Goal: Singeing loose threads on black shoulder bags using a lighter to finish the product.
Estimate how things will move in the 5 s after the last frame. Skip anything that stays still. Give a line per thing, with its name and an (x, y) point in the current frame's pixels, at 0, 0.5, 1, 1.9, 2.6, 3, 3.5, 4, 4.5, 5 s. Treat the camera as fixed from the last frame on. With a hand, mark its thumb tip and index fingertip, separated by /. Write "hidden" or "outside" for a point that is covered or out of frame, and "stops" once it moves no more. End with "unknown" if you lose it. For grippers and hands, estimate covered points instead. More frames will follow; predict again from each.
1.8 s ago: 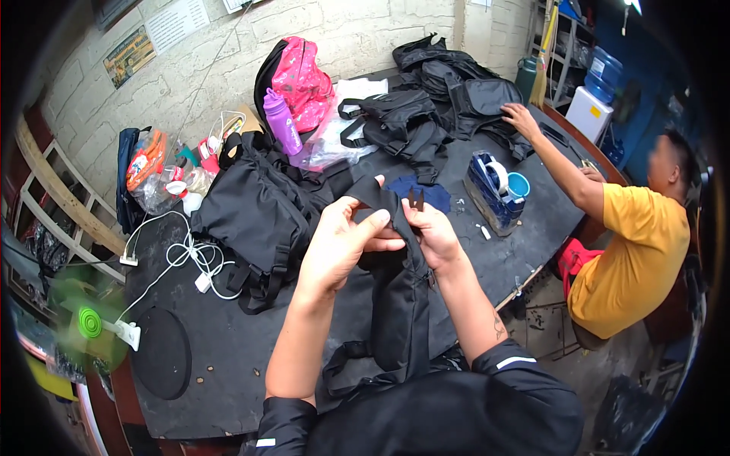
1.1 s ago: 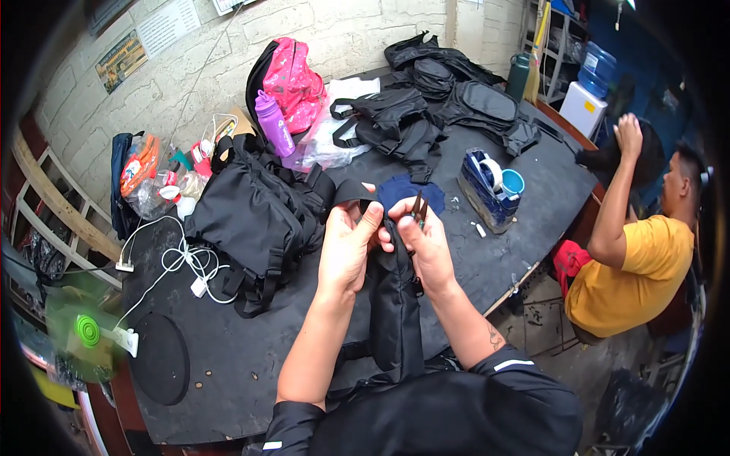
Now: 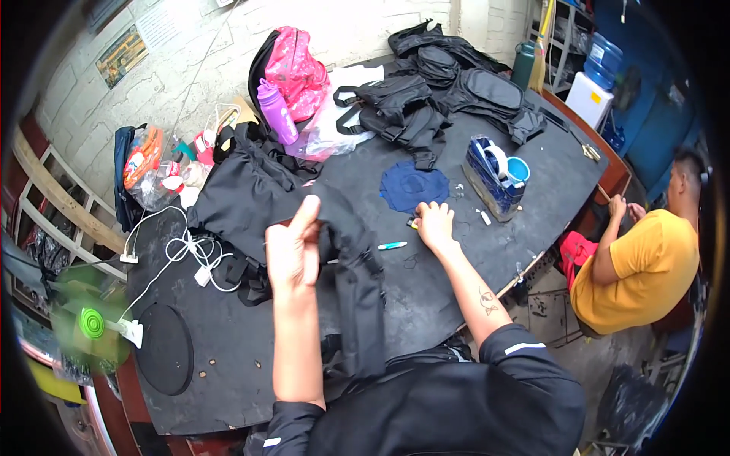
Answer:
black shoulder bag: (358, 291) (380, 273) (381, 265) (363, 197) (358, 197) stops
yellow lighter: (415, 222) (410, 227) (405, 232) (377, 228) (376, 234) stops
left hand: (309, 204)/(306, 198) (311, 189)/(329, 183) (302, 192)/(317, 182) (317, 191)/(344, 188) (318, 215)/(343, 227) (317, 209)/(344, 222) (301, 209)/(336, 206) (306, 213)/(343, 225) (320, 207)/(334, 227) (290, 234)/(340, 223)
right hand: (416, 221)/(421, 211) (409, 216)/(411, 213) (405, 236)/(410, 224) (351, 230)/(376, 221) (354, 235)/(377, 229) (351, 233)/(374, 229) (344, 234)/(367, 229) unknown

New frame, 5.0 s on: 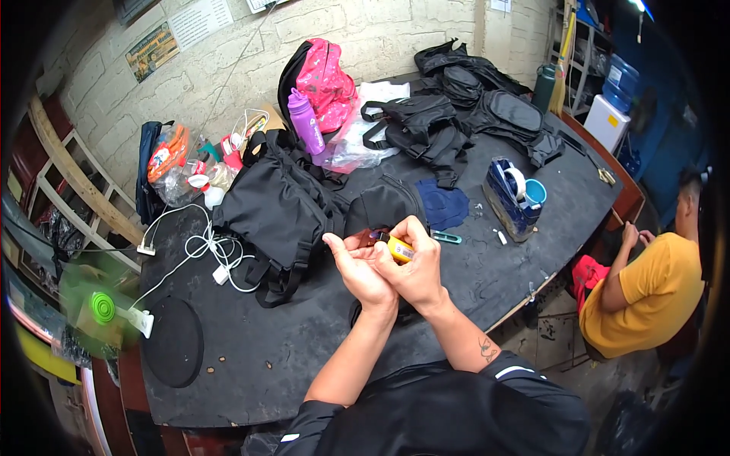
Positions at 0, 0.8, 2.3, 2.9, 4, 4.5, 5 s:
black shoulder bag: (383, 210) (382, 211) (373, 260) (370, 306) (380, 309) (377, 303) (341, 296)
yellow lighter: (398, 249) (396, 249) (415, 241) (413, 257) (416, 286) (418, 241) (427, 256)
left hand: (321, 238)/(369, 233) (322, 241)/(364, 237) (355, 185)/(351, 193) (361, 199)/(370, 198) (317, 223)/(360, 214) (377, 241)/(373, 232) (324, 232)/(332, 223)
right hand: (377, 244)/(396, 241) (376, 244)/(393, 242) (401, 244)/(405, 243) (406, 263)/(406, 268) (388, 286)/(393, 259) (392, 244)/(397, 225) (428, 249)/(441, 245)

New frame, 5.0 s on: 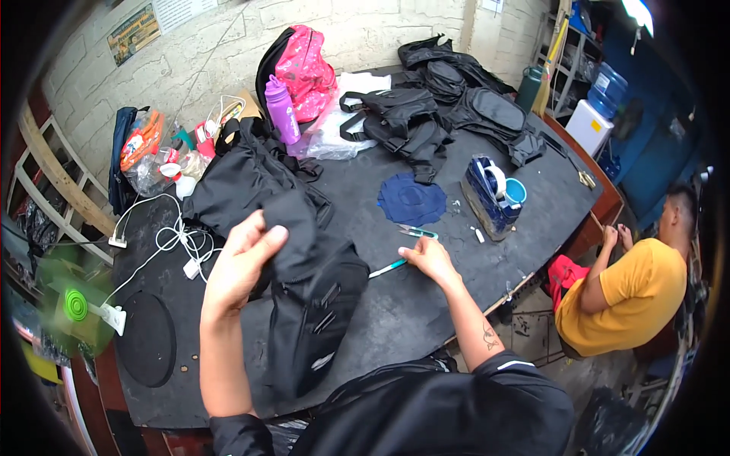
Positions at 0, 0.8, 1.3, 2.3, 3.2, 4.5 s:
black shoulder bag: (314, 299) (357, 310) (348, 325) (351, 323) (331, 288) (342, 302)
yellow lighter: (404, 256) (418, 283) (418, 283) (418, 283) (417, 281) (349, 258)
left hand: (295, 230)/(304, 219) (372, 265)/(361, 217) (375, 272)/(363, 211) (368, 269)/(352, 204) (304, 228)/(289, 195) (269, 219)/(301, 207)
right hand: (403, 245)/(417, 241) (398, 236)/(392, 229) (388, 245)/(381, 242) (387, 238)/(380, 233) (416, 274)/(419, 259) (329, 256)/(342, 247)

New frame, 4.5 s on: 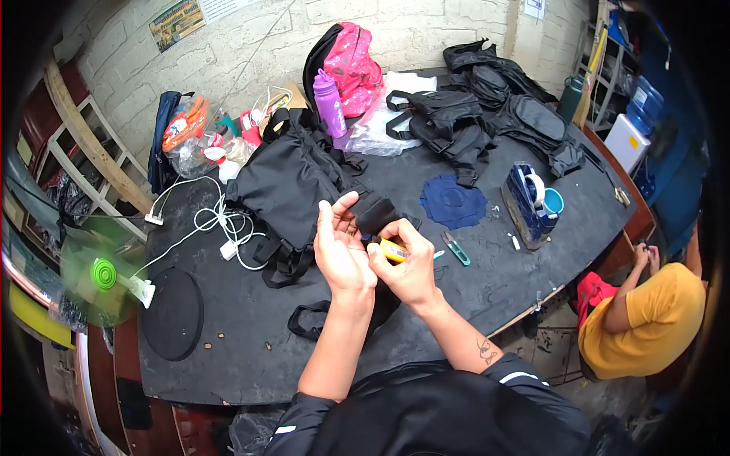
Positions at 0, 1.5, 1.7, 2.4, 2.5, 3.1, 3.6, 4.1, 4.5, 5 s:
black shoulder bag: (381, 291) (398, 267) (390, 282) (377, 252) (376, 250) (385, 264) (367, 260) (413, 285) (428, 253) (391, 241)
yellow lighter: (391, 250) (421, 183) (406, 227) (414, 236) (412, 231) (442, 253) (466, 220) (428, 250) (463, 254) (452, 219)
left hand: (318, 204)/(351, 196) (408, 223)/(393, 197) (393, 218)/(365, 183) (323, 177)/(336, 185) (336, 179)/(352, 180) (338, 209)/(339, 187) (430, 249)/(423, 226) (402, 255)/(396, 249) (348, 220)/(377, 226) (310, 201)/(337, 196)
right hand: (373, 246)/(386, 238) (403, 175)/(416, 177) (389, 220)/(406, 213) (389, 243)/(410, 224) (394, 235)/(409, 222) (436, 227)/(432, 236) (444, 230)/(450, 219) (410, 264)/(413, 214) (437, 279)/(443, 202) (450, 215)/(447, 202)

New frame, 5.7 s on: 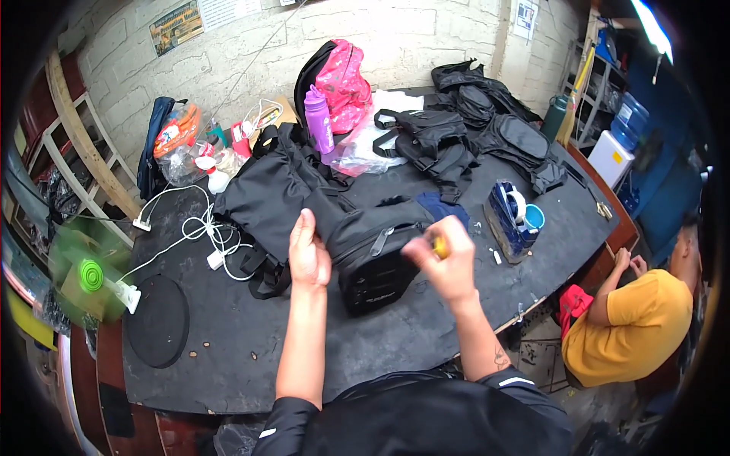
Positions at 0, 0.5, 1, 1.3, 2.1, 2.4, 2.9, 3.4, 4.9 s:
yellow lighter: (439, 246) (438, 241) (449, 241) (473, 215) (456, 212) (449, 211) (449, 212) (445, 210) (454, 252)
left hand: (301, 212)/(318, 203) (305, 210)/(320, 210) (291, 229)/(309, 230) (275, 229)/(288, 219) (380, 226)/(393, 219) (391, 231)/(395, 224) (386, 213)/(389, 203) (390, 238)/(392, 229) (381, 216)/(386, 209)
right hand: (407, 247)/(432, 233) (422, 247)/(432, 243) (452, 225)/(432, 230) (457, 198)/(456, 209) unknown

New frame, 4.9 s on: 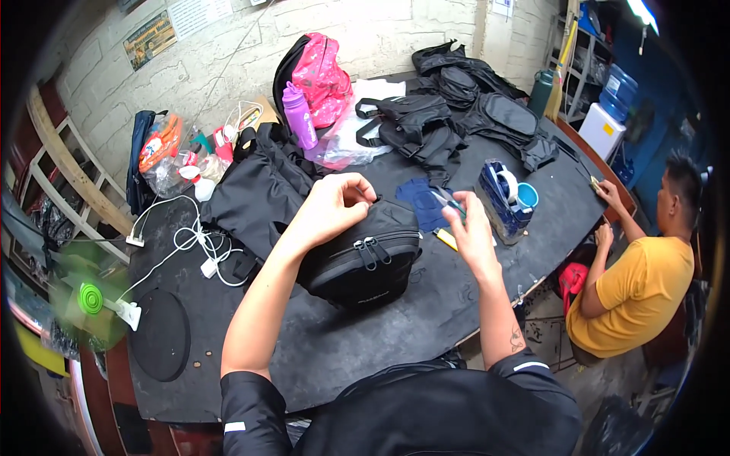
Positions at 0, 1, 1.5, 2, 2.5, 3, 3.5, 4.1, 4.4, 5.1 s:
black shoulder bag: (363, 256) (358, 267) (361, 254) (364, 249) (363, 243) (370, 261) (389, 278) (376, 303) (368, 310) (376, 306)
teal thread snips: (449, 202) (386, 216) (430, 185) (446, 185) (438, 181) (428, 181) (462, 163) (439, 206) (421, 200) (434, 265)
left hand: (365, 210)/(370, 202) (376, 226)/(373, 191) (268, 235)/(282, 230) (274, 210)/(296, 191) (273, 204)/(294, 188) (374, 177)/(382, 176) (305, 236)/(332, 230) (243, 300)/(243, 288) (262, 267)/(260, 255) (368, 193)/(365, 191)
right hand: (452, 213)/(457, 201) (396, 224)/(404, 216) (422, 202)/(416, 193) (416, 179)/(423, 172) (420, 168)/(420, 174) (400, 184)/(408, 168) (450, 177)/(456, 153) (423, 211)/(431, 200) (405, 215)/(414, 198) (438, 231)/(447, 224)

